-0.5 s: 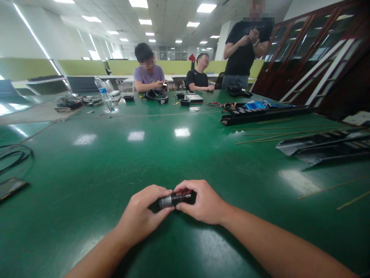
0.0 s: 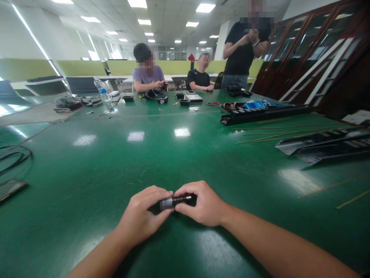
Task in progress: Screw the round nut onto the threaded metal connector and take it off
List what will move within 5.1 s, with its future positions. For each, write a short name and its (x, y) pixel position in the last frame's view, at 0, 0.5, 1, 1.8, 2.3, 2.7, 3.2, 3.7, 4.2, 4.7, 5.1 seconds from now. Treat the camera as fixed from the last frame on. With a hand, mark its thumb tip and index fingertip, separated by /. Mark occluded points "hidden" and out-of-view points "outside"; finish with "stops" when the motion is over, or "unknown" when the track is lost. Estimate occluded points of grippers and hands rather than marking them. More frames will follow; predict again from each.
threaded metal connector: (171, 202) (171, 203) (171, 203) (170, 201) (169, 200) (167, 199) (166, 199) (165, 197) (163, 196) stops
small dark coil spring: (180, 200) (180, 200) (181, 200) (181, 197) (180, 197) (180, 196) (181, 194) (182, 193) stops
left hand: (170, 207)/(174, 196) (172, 207)/(175, 197) (171, 207)/(175, 197) (171, 206)/(174, 195) (169, 205)/(172, 195) (169, 204)/(171, 193) (167, 202)/(170, 192) (166, 201)/(169, 190) (164, 201)/(168, 189) (163, 199)/(166, 188) (162, 199)/(165, 187)
right hand: (177, 208)/(174, 203) (177, 206)/(173, 203) (178, 206)/(174, 203) (177, 204)/(175, 201) (177, 203)/(176, 200) (178, 202)/(176, 199) (178, 200)/(177, 198) (179, 199)/(177, 196) stops

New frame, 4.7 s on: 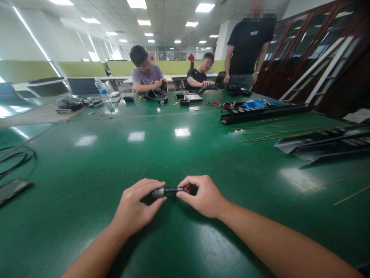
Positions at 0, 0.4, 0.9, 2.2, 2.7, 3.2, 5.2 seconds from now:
small dark coil spring: (182, 189) (182, 189) (183, 188) (182, 187) (181, 189) (178, 204) hidden
right hand: (179, 195)/(177, 192) (179, 194)/(177, 192) (179, 194)/(178, 192) (179, 194)/(179, 192) (178, 195)/(178, 193) (174, 215)/(173, 207) (179, 222)/(171, 210)

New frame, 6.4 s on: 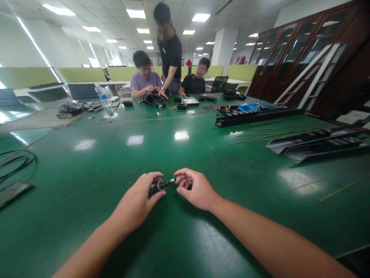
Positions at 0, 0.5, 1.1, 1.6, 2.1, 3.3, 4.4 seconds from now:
threaded metal connector: (160, 186) (164, 190) (166, 194) (166, 194) (167, 195) (165, 195) (160, 192)
small dark coil spring: (166, 183) (173, 188) (175, 192) (176, 192) (176, 193) (175, 192) (177, 190)
left hand: (162, 191)/(162, 179) (166, 197)/(167, 180) (167, 200)/(166, 185) (168, 201)/(168, 188) (167, 201)/(168, 192) (166, 200)/(167, 192) (161, 197)/(162, 189)
right hand: (179, 190)/(173, 177) (177, 197)/(171, 186) (176, 198)/(170, 192) (174, 197)/(169, 193) (174, 199)/(171, 196) (173, 198)/(173, 197) (173, 195)/(173, 194)

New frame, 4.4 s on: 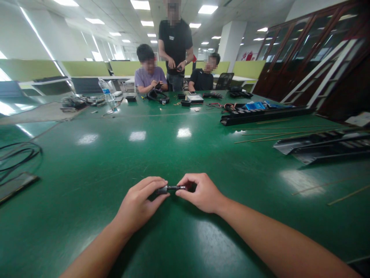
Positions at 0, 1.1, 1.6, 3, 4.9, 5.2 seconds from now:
right hand: (178, 193)/(178, 191) (180, 189)/(180, 188) (179, 189)/(180, 188) (176, 191)/(178, 189) (182, 214)/(171, 200) (182, 216)/(171, 200)

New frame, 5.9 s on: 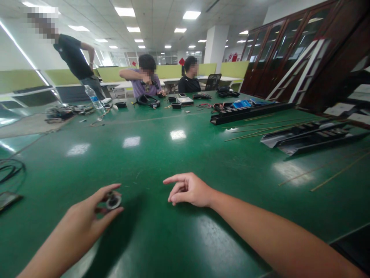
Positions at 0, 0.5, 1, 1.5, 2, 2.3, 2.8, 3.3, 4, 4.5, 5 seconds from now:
threaded metal connector: (113, 201) (161, 190) (164, 193) (164, 192) (165, 193) (165, 193) (164, 193) (163, 192) (162, 191) (159, 189) (158, 187)
small dark coil spring: hidden (167, 187) (173, 190) (174, 190) (174, 190) (174, 190) (174, 191) (174, 190) (173, 188) (175, 186) (176, 185)
left hand: (130, 204)/(130, 185) (163, 195)/(166, 180) (165, 200)/(165, 189) (166, 200)/(166, 189) (166, 199)/(166, 188) (165, 200)/(165, 189) (165, 199)/(165, 188) (164, 198)/(165, 187) (162, 196)/(162, 185) (160, 195)/(160, 183) (157, 195)/(158, 182)
right hand: (171, 202)/(163, 184) (175, 196)/(167, 181) (174, 198)/(166, 186) (173, 196)/(167, 189) (171, 196)/(169, 193) (171, 196)/(169, 193) (171, 196)/(171, 194) (170, 197)/(172, 194) (171, 193)/(172, 191) (172, 192)/(172, 189) (172, 190)/(173, 188)

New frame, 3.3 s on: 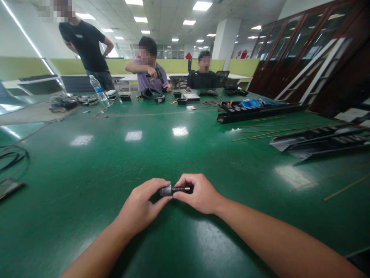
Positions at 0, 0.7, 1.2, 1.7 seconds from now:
threaded metal connector: (168, 191) (167, 189) (164, 187) (163, 185)
left hand: (169, 197)/(170, 185) (167, 194)/(167, 183) (165, 194)/(165, 181) (162, 193)/(163, 180)

